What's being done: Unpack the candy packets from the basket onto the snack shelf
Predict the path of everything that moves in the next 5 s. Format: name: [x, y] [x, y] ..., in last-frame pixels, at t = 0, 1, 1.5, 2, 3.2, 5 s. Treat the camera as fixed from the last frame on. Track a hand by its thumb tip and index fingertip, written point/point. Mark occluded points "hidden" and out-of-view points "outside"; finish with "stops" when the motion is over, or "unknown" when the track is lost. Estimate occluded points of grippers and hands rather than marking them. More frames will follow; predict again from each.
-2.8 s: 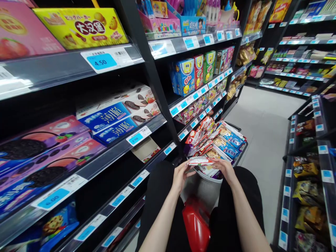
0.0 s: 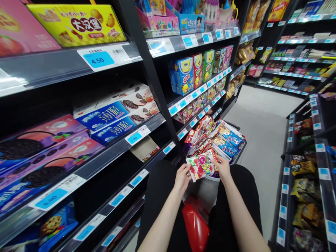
white and pink QQ candy packet: [203, 165] [202, 161] [204, 165] [203, 165] [217, 134] hidden
left hand: [192, 165]/[190, 168] [193, 167]/[193, 166] [192, 165]/[191, 173] [189, 162]/[192, 164] [198, 171]/[199, 169] unknown
right hand: [211, 159]/[211, 156] [212, 160]/[213, 160] [213, 161]/[218, 165] [217, 159]/[213, 161] [223, 137]/[223, 136] [211, 148]/[210, 151]

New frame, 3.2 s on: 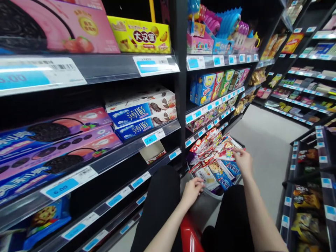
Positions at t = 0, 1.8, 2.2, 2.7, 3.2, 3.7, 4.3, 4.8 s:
red strawberry QQ candy packet: hidden hidden hidden hidden [194, 181] [206, 194] [207, 191] [207, 193]
right hand: [233, 153]/[232, 152] [218, 163]/[216, 165] [218, 163]/[216, 165] [215, 164]/[213, 167] [200, 178]/[195, 173] [218, 194]/[221, 174] [217, 189]/[216, 190] [216, 188]/[219, 193]

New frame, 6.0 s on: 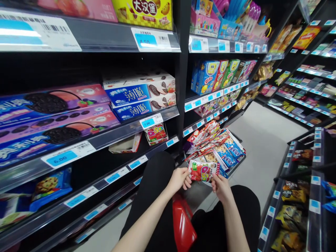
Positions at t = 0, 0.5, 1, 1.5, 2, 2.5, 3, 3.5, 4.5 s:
left hand: [193, 170]/[192, 177] [190, 169]/[188, 178] [191, 168]/[192, 165] [190, 168]/[189, 167] [187, 167]/[191, 166] [191, 170]/[191, 165] [188, 170]/[184, 174] [187, 171]/[187, 166] [188, 163]/[189, 168]
right hand: [213, 173]/[213, 179] [212, 174]/[216, 184] [211, 175]/[211, 173] [209, 173]/[213, 167] [213, 177]/[211, 175] [211, 173]/[216, 164] [209, 173]/[208, 174] [214, 174]/[211, 171] [218, 172]/[214, 172]

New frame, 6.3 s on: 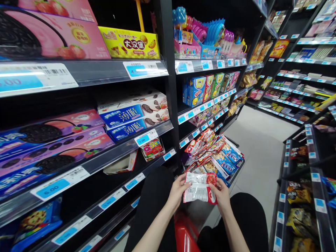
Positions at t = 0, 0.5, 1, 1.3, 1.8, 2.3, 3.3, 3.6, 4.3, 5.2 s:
red strawberry QQ candy packet: [200, 188] [202, 187] [201, 183] [198, 183] [200, 185] [203, 185] [202, 184] [202, 185] [201, 180] [222, 152]
left hand: [193, 183]/[191, 178] [192, 180]/[193, 186] [188, 179]/[192, 178] [190, 182]/[184, 169] [190, 181]/[187, 186] [190, 186]/[193, 188] [189, 181]/[191, 182] [188, 180]/[190, 181] [188, 184]/[191, 181] [195, 201]/[195, 198]
right hand: [209, 184]/[211, 179] [211, 183]/[211, 182] [216, 186]/[214, 187] [208, 185]/[210, 177] [210, 183]/[208, 180] [213, 189]/[215, 191] [214, 185]/[213, 184] [212, 183]/[212, 181] [215, 185]/[212, 183] [225, 151]/[226, 151]

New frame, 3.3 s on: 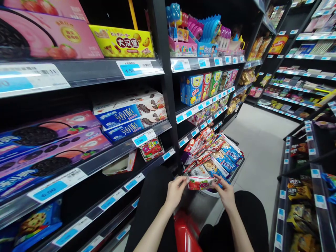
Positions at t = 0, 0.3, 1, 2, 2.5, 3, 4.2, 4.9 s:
red strawberry QQ candy packet: [202, 183] [201, 184] [200, 179] [222, 150] hidden hidden hidden hidden
red strawberry QQ candy packet: hidden hidden hidden hidden hidden hidden [195, 196] [204, 181]
left hand: [188, 180]/[190, 181] [187, 179]/[189, 181] [188, 183]/[190, 180] [195, 200]/[195, 197] [179, 177]/[182, 175] [150, 140]/[147, 139] unknown
right hand: [213, 183]/[212, 182] [212, 182]/[211, 179] [214, 184]/[211, 181] [224, 149]/[225, 150] unknown

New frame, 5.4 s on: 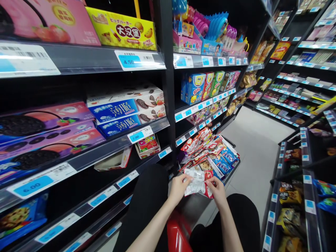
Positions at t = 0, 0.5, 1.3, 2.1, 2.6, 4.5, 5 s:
left hand: [191, 178]/[192, 181] [191, 179]/[189, 178] [195, 180]/[193, 186] [193, 181]/[188, 180] [190, 179]/[189, 173] [199, 180]/[202, 185] [199, 181]/[202, 184]
right hand: [207, 181]/[208, 184] [207, 181]/[211, 184] [213, 178]/[213, 183] [215, 149]/[218, 148] unknown

